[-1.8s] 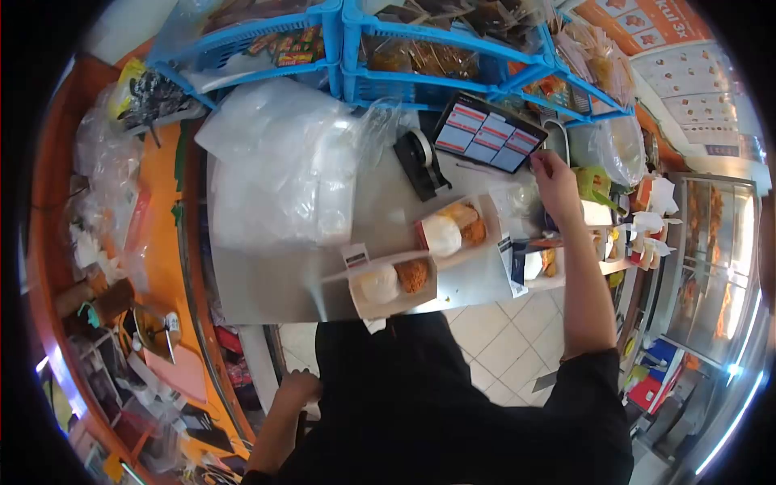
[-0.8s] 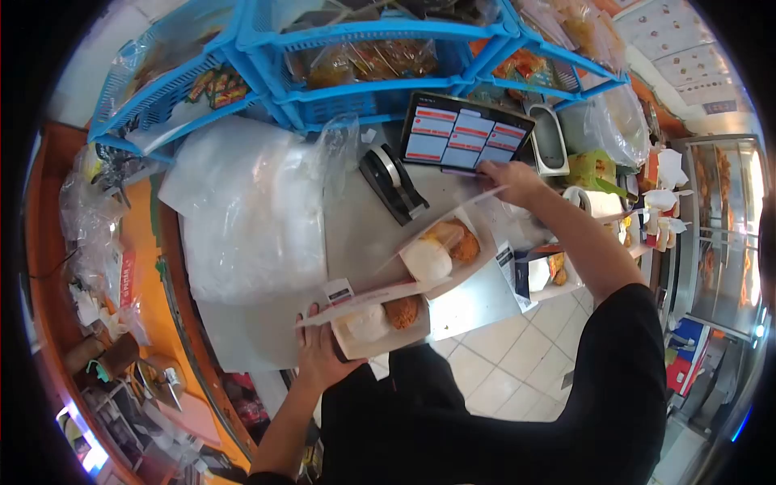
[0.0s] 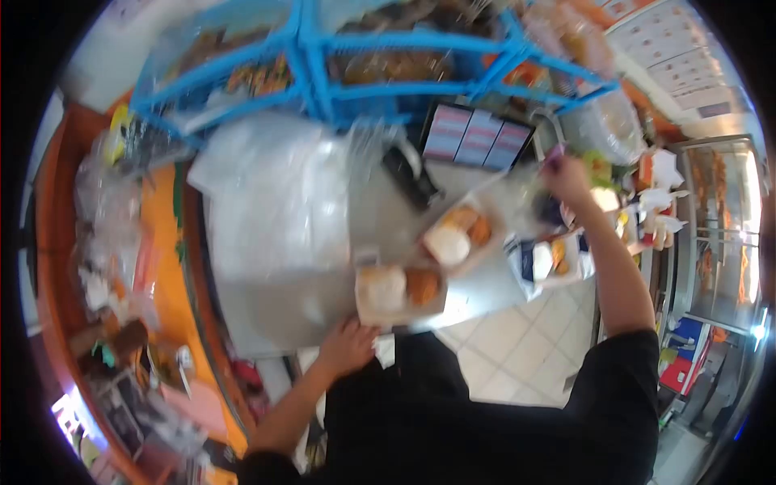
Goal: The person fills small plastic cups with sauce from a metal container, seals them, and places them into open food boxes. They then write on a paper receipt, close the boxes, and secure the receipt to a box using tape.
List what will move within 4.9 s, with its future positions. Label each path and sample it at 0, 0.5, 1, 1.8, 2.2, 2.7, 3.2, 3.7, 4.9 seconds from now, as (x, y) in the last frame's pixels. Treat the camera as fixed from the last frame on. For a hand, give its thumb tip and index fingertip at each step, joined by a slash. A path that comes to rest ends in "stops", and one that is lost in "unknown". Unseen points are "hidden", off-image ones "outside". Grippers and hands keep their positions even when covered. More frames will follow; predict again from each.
purple pen: (554, 158) (427, 339) (408, 311) (406, 319) (405, 321) (467, 317) hidden hidden hidden
white and red food box: (400, 291) (400, 291) (400, 291) (400, 291) (400, 291) (400, 291) (383, 268) (387, 302) (383, 292)
left hand: (376, 345)/(377, 327) (370, 347)/(381, 324) (369, 340)/(369, 313) (369, 337)/(369, 317) (369, 337)/(369, 317) (369, 338)/(369, 316) (358, 298)/(340, 280) (368, 313)/(349, 286) (371, 319)/(382, 294)
right hand: (545, 170)/(547, 167) (406, 326)/(403, 323) (382, 306)/(382, 302) (384, 309)/(387, 306) (384, 309)/(386, 307) (450, 295)/(454, 289) (408, 254)/(413, 246) (417, 290)/(431, 270) (402, 316)/(393, 282)

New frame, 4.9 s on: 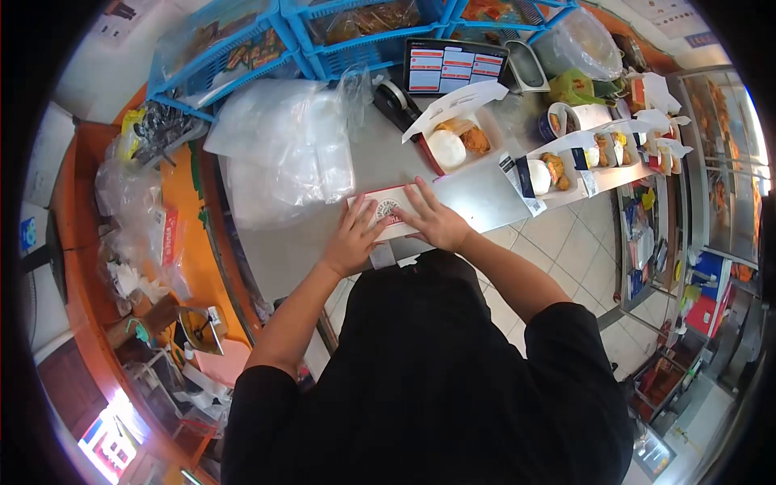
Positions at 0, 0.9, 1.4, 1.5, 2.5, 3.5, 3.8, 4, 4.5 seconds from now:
white and red food box: (458, 143) (460, 142) (462, 141) (463, 142) (462, 155) (474, 157) (483, 157) stops
left hand: (381, 241)/(387, 214) (447, 153)/(422, 137) (447, 143)/(420, 139) (449, 139)/(424, 138) (439, 155)/(422, 147) (470, 185)/(475, 158) (487, 189)/(477, 157) (488, 182)/(480, 153) (487, 178)/(482, 152)
right hand: (410, 235)/(396, 201) (472, 134)/(480, 117) (488, 119)/(494, 118) (486, 124)/(495, 125) (494, 151)/(498, 135) (501, 174)/(482, 154) (492, 160)/(485, 141) (407, 111)/(410, 120) (428, 128)/(434, 138)

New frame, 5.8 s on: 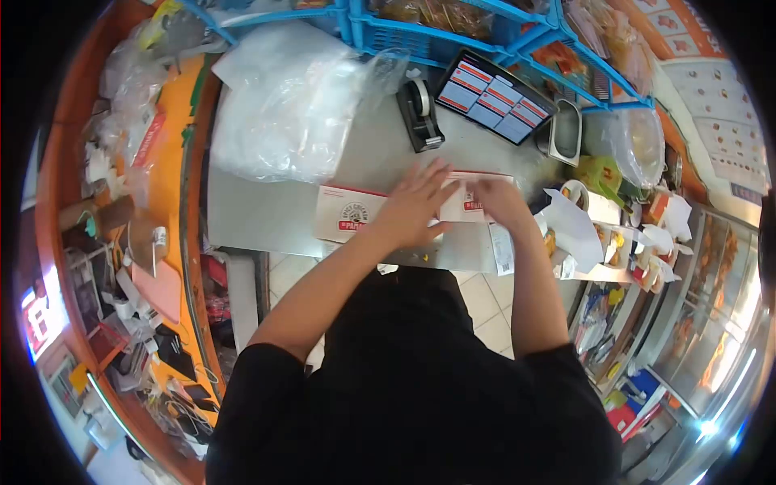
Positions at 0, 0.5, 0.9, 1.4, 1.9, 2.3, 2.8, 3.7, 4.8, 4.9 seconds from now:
white and red food box: (355, 216) (359, 216) (359, 211) (362, 207) (376, 191) (355, 204) (349, 199) (356, 206) stops
printed paper receipt: (342, 253) (342, 253) (342, 253) (355, 252) (347, 241) (370, 284) (347, 223) hidden (353, 210) (351, 210)
left hand: (443, 225)/(453, 183) (347, 242)/(366, 221) (352, 238)/(362, 209) (355, 234)/(365, 205) (364, 222)/(380, 186) (349, 218)/(354, 186) (349, 224)/(357, 198) unknown
right hand: (464, 182)/(471, 193) (438, 150)/(438, 155) (429, 182)/(428, 188) (373, 232)/(374, 238) (347, 243)/(370, 241) (383, 282)/(392, 279) (372, 220)/(377, 223) (422, 117)/(424, 132) (439, 145)/(436, 153) (438, 146)/(436, 152)

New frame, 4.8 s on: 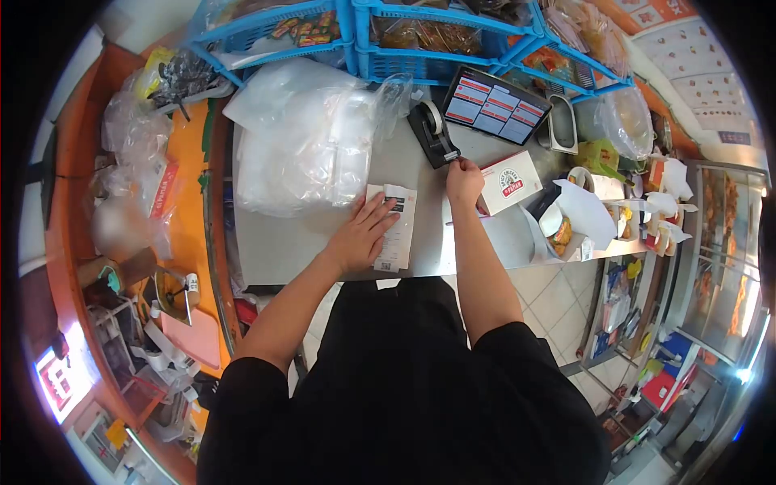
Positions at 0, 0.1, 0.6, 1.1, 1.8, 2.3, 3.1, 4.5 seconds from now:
white and red food box: (389, 227) (389, 227) (389, 227) (389, 227) (389, 227) (389, 227) (389, 226) (398, 213)
printed paper receipt: (393, 229) (392, 229) (393, 227) (394, 226) (393, 227) (392, 227) (386, 232) (405, 216)
left hand: (380, 236)/(397, 213) (379, 236)/(397, 212) (380, 234)/(397, 212) (380, 235)/(398, 213) (381, 234)/(398, 213) (384, 238)/(394, 197) (382, 239)/(385, 186) (394, 247)/(380, 195)
right hand: (455, 158)/(453, 166) (454, 159)/(453, 165) (454, 159)/(448, 174) (457, 165)/(452, 182) (455, 161)/(454, 179) (447, 213)/(451, 226) (410, 230)/(437, 229) (524, 205)/(500, 158)

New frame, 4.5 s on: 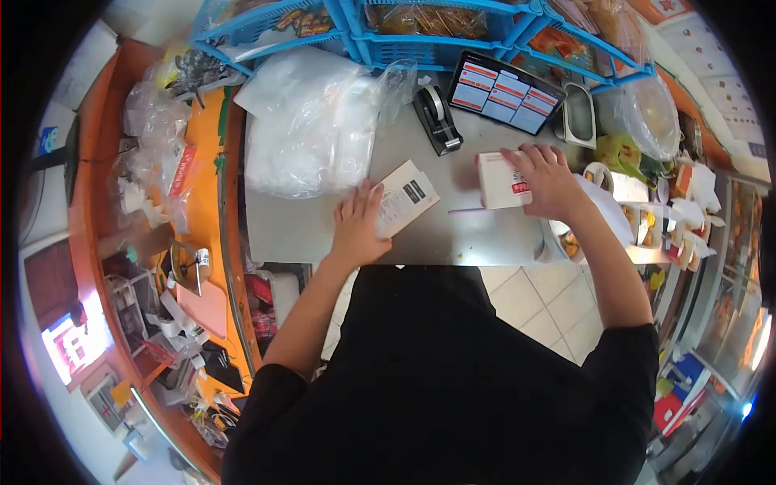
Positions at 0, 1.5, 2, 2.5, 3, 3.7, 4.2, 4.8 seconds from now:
purple pen: (469, 210) (469, 210) (469, 210) (507, 251) (538, 287) (534, 224) (515, 223) (519, 228)
white and red food box: (398, 200) (381, 226) stops
white and red food box: (509, 178) (391, 195) stops
printed paper receipt: (546, 242) (524, 214) (506, 205) (507, 205) (495, 211) stops
left hand: (390, 234)/(375, 181) (520, 217)/(530, 197) (496, 206)/(512, 187) (496, 210)/(515, 186) (489, 225)/(496, 196) (489, 233)/(488, 196) stops
right hand: (527, 199)/(501, 146) (516, 266)/(515, 249) (464, 232)/(466, 217) (440, 196)/(459, 176) (535, 268)/(527, 273) (528, 216)/(519, 212) (496, 218)/(499, 214) (498, 223)/(501, 219)

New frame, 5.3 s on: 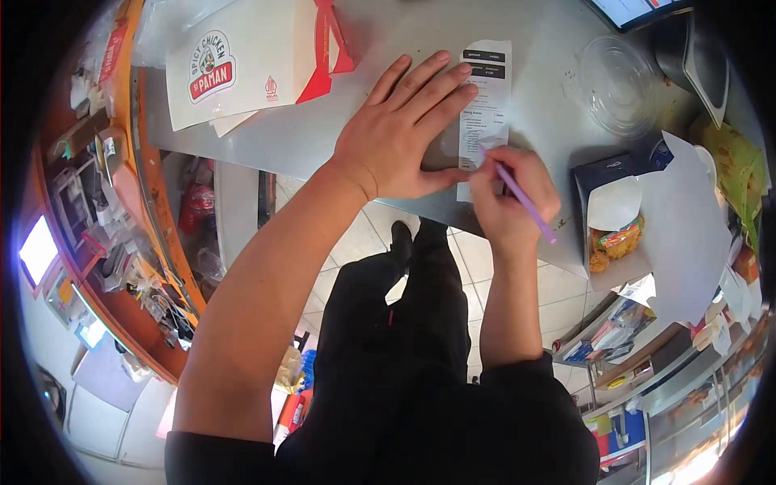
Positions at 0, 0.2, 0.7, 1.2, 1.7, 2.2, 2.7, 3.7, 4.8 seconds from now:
purple pen: (519, 194) (513, 202) (606, 332) (604, 310) (579, 201) (649, 322) (643, 304) (647, 304) (648, 309)
navy and white food box: (616, 219) (616, 219) (616, 219) (599, 227) (511, 134) stops
right hand: (484, 160)/(493, 156) (480, 164)/(489, 159) (623, 307)/(622, 300) (616, 280)/(622, 276) (610, 196)/(611, 182) (647, 301)/(648, 300) (639, 284)/(647, 286) stops

